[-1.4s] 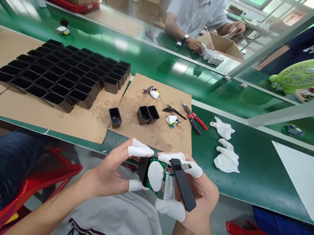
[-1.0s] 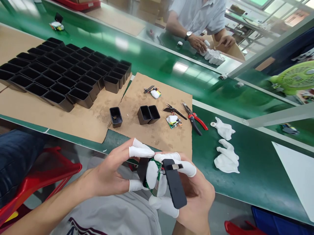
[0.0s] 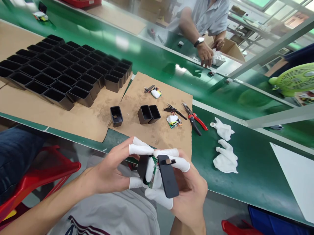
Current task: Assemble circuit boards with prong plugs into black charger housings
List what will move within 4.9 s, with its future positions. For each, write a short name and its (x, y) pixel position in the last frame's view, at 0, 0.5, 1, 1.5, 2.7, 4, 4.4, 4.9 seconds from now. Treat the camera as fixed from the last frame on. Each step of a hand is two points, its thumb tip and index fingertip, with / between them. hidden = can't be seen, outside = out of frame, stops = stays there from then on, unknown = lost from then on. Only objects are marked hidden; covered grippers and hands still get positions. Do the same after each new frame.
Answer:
black charger housing: (144, 170) (146, 162) (136, 164) (120, 182) (263, 1) (216, 2) outside outside
circuit board with prong plug: (155, 172) (154, 160) (143, 166) (130, 187) outside outside outside outside
left hand: (149, 182)/(158, 157) (150, 174)/(154, 149) (140, 174)/(139, 151) (124, 185)/(124, 167) unknown
right hand: (140, 188)/(156, 161) (145, 154)/(152, 145) (137, 179)/(151, 184) (125, 191)/(143, 197) unknown

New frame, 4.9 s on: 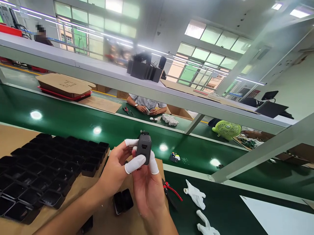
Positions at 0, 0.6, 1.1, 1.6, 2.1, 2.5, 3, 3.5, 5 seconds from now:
black charger housing: (144, 149) (141, 228) (141, 227) (140, 220) (137, 217) (136, 216) (137, 229) (136, 230) (133, 227)
circuit board with prong plug: (144, 134) (151, 223) (148, 225) (146, 219) (145, 218) (144, 217) (144, 227) (142, 228) (141, 225)
left hand: (148, 156)/(143, 146) (122, 146)/(121, 138) (132, 156)/(129, 145) (136, 162)/(131, 147) (138, 164)/(132, 148) (142, 167)/(134, 152) (149, 175)/(142, 162) (147, 171)/(142, 163) (140, 159)/(136, 159)
right hand: (150, 150)/(142, 146) outside/(156, 223) (151, 218)/(146, 207) (147, 234)/(144, 223) (147, 234)/(142, 224) (147, 232)/(143, 224) outside/(142, 230) outside/(143, 234) outside/(138, 230)

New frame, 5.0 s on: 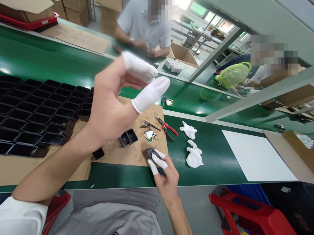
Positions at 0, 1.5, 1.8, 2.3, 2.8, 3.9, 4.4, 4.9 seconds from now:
black charger housing: (149, 155) (158, 67) (160, 79) (154, 85) (156, 79) (93, 55) stops
circuit board with prong plug: (152, 153) (168, 90) (168, 92) hidden hidden hidden hidden hidden
circuit board with prong plug: (168, 102) (168, 102) (168, 102) (168, 102) (168, 102) (88, 59) (131, 71) (165, 80)
right hand: (152, 163)/(150, 156) (163, 91)/(168, 86) (163, 89)/(166, 86) (157, 95)/(159, 92) (157, 93)/(161, 90) (118, 93)/(120, 88) (113, 65)/(112, 73) (161, 71)/(163, 75)

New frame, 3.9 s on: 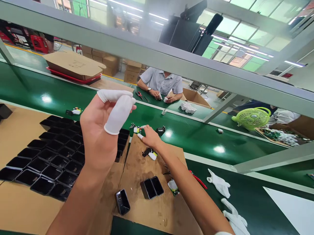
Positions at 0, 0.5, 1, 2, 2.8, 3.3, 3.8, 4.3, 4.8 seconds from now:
black charger housing: (149, 189) (149, 189) (147, 187) (155, 163) (150, 165) (150, 165) (149, 165) (154, 167) (152, 168)
circuit board with prong plug: (137, 130) (155, 137) (192, 153) (193, 181) (167, 174) (165, 172) (164, 171) (165, 174) (167, 178)
left hand: (131, 91)/(132, 101) (137, 105)/(134, 119) (141, 192)/(145, 181) (171, 167)/(162, 150) (166, 171)/(160, 151) (166, 169)/(160, 151) (166, 171)/(159, 151) (164, 168)/(160, 152) (177, 180)/(165, 155)
right hand: (137, 134)/(139, 129) (139, 115)/(136, 119) (198, 152)/(192, 142) (211, 234)/(195, 151) (158, 214)/(171, 156) (152, 203)/(167, 156) (151, 198)/(167, 156) unknown

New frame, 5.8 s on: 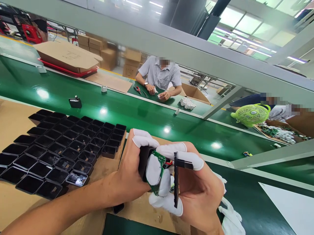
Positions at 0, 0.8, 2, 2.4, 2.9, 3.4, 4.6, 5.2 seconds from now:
right hand: (141, 199)/(163, 156) (142, 191)/(160, 153) (143, 203)/(168, 156) (141, 197)/(163, 155) (142, 193)/(162, 155) (144, 190)/(162, 155) (142, 194)/(161, 153) (142, 190)/(160, 152)

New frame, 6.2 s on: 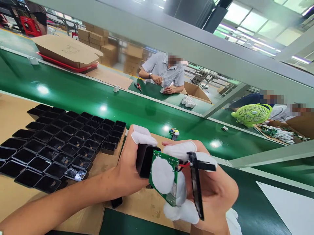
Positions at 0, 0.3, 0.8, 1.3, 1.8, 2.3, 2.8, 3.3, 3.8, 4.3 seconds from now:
black charger housing: (146, 161) (143, 160) (142, 160) (142, 160) (141, 156) outside outside outside outside hidden
circuit board with prong plug: (165, 176) (158, 172) (154, 169) (153, 168) (151, 162) outside outside hidden hidden outside
left hand: (164, 166)/(153, 146) (163, 166)/(155, 145) (162, 164)/(155, 146) (163, 167)/(156, 147) (168, 164)/(156, 145) outside outside outside outside unknown
right hand: (152, 210)/(177, 155) (145, 202)/(170, 154) (141, 196)/(162, 150) (140, 192)/(159, 148) (140, 178)/(154, 147) outside outside unknown

